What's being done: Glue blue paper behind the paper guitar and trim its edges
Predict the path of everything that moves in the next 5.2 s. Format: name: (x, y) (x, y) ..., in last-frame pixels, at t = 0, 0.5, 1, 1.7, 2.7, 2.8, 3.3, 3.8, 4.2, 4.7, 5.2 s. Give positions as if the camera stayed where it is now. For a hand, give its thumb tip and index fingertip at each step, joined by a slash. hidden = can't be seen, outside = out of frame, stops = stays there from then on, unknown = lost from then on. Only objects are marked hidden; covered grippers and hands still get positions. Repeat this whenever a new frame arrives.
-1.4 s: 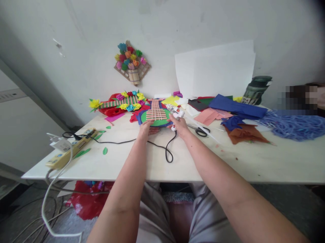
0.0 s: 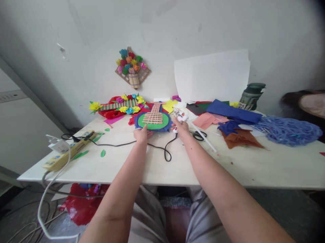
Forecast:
left hand: (146, 125)/(142, 127) (146, 127)/(145, 127) (142, 126)/(136, 124) (142, 124)/(140, 125) (141, 120)/(138, 121) (143, 122)/(141, 121) (145, 130)/(148, 126) (152, 133)/(153, 129) (152, 132)/(153, 129) (153, 130)/(153, 129) (153, 129)/(154, 128)

